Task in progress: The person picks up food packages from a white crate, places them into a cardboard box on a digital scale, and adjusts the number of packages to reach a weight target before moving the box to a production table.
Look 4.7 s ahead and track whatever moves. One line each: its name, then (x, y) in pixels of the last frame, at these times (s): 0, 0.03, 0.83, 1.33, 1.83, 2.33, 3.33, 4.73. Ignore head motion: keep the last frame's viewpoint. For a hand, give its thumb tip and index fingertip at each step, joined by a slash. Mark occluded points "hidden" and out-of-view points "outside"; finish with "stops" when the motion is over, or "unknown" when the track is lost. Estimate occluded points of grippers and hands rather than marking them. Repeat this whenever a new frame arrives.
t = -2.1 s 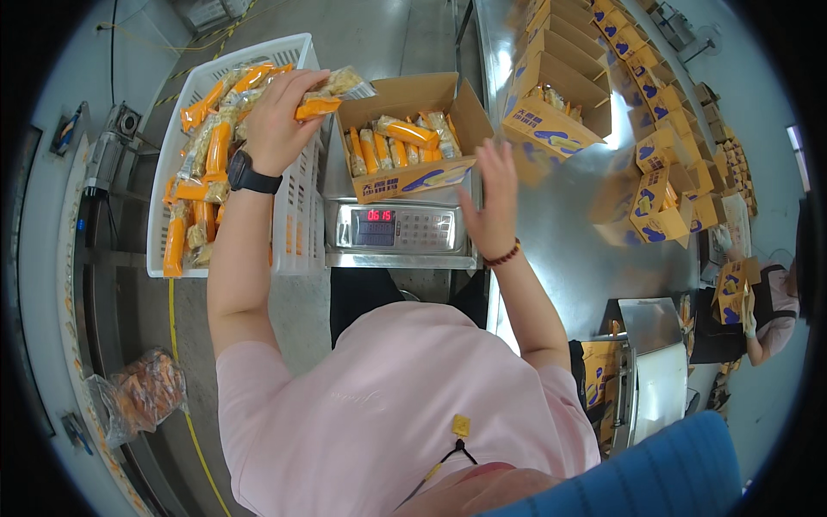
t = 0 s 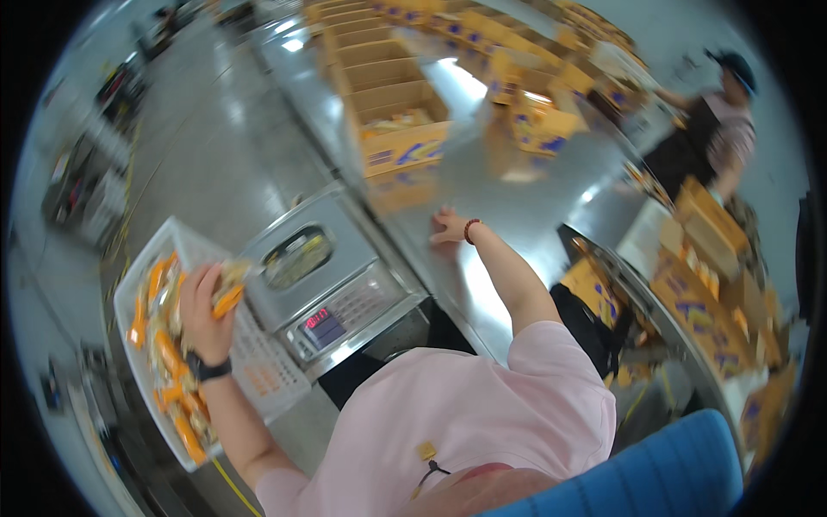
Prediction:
open yellow cardboard snack box: (698, 274) (698, 274) (497, 217) (274, 265) (274, 265) (287, 266) (307, 243) (406, 137)
bunch of orange and clear snack packets: (229, 288) (231, 286) (232, 296) (202, 284) (201, 277) (290, 291) (228, 242) (104, 345)
left hand: (230, 295)/(215, 269) (230, 294)/(216, 267) (230, 303)/(216, 276) (210, 292)/(181, 263) (215, 282)/(189, 263) (291, 312)/(285, 290) (243, 259)/(242, 228) (102, 325)/(99, 319)
right hand: (437, 234)/(440, 203) (454, 230)/(458, 199) (521, 220)/(513, 210) (324, 307)/(302, 297) (359, 251)/(360, 241) (327, 292)/(319, 287) (357, 256)/(346, 245) (594, 198)/(586, 177)

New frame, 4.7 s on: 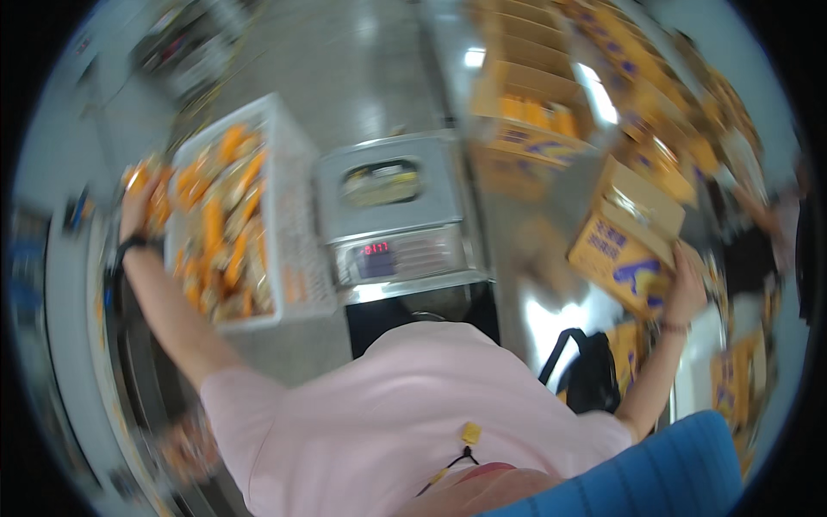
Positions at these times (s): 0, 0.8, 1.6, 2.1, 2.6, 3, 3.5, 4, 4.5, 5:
open yellow cardboard snack box: (627, 239) (388, 166) (396, 168) (425, 169) (536, 176) (530, 114) (529, 71) stops
open yellow cardboard snack box: hidden hidden hidden hidden hidden hidden hidden (705, 329) (421, 161) (393, 165)
bunch of orange and clear snack packets: (150, 191) (223, 281) hidden hidden hidden hidden hidden hidden hidden hidden
bunch of orange and clear snack packets: hidden (363, 155) (363, 155) (388, 158) (424, 141) (314, 150) (358, 165) (349, 169) (337, 151) (347, 160)
left hand: (156, 172)/(156, 166) (226, 285)/(208, 242) (263, 252)/(228, 209) (397, 179)/(371, 151) (441, 174)/(433, 143) (323, 175)/(312, 159) (358, 186)/(340, 164) (356, 191)/(340, 168) (345, 170)/(326, 146) (346, 180)/(326, 151)
right hand: (673, 267)/(676, 245) (459, 201)/(456, 168) (443, 200)/(439, 192) (425, 221)/(417, 212) (539, 211)/(534, 202) (511, 131)/(510, 127) (619, 228)/(629, 206) (716, 322)/(718, 311) (445, 209)/(435, 202) (492, 222)/(516, 204)

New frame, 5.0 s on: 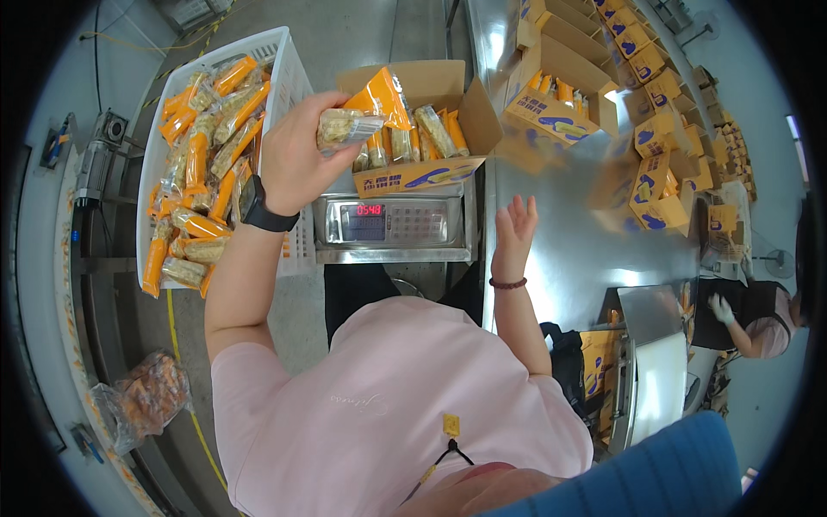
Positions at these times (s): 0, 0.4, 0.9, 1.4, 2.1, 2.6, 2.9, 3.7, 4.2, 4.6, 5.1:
open yellow cardboard snack box: (416, 129) (418, 131) (562, 129) (562, 111) stops
open yellow cardboard snack box: hidden hidden hidden hidden hidden hidden hidden (673, 359) (493, 131) (432, 107) (417, 129)
bunch of orange and clear snack packets: (364, 114) (354, 103) (364, 137) (420, 138) (239, 263) (234, 270) (119, 249) (263, 88) (269, 85) (275, 90) (270, 92)
left hand: (358, 135)/(342, 99) (352, 125)/(338, 90) (350, 153)/(350, 110) (395, 180)/(384, 130) (246, 299)/(236, 254) (241, 304)/(232, 266) (122, 295)/(109, 250) (203, 103)/(241, 54) (207, 106)/(246, 60) (231, 95)/(271, 59) (219, 98)/(261, 57)
right hand: (501, 208)/(528, 194) (446, 145)/(431, 145) (546, 148)/(543, 140) (504, 190)/(528, 175) unknown

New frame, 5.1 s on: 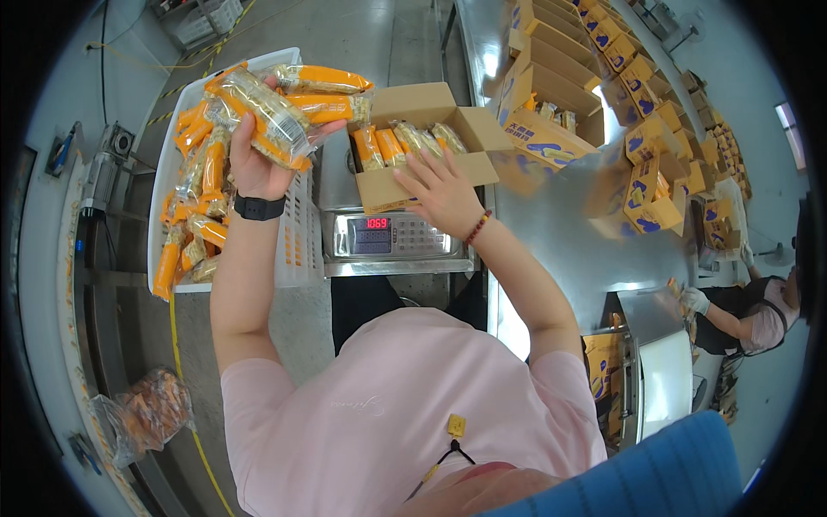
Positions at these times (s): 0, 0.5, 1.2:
open yellow cardboard snack box: (416, 146) (419, 152) (528, 162)
right hand: (417, 196)/(405, 167) (513, 183)/(523, 183) (543, 218)/(542, 204)

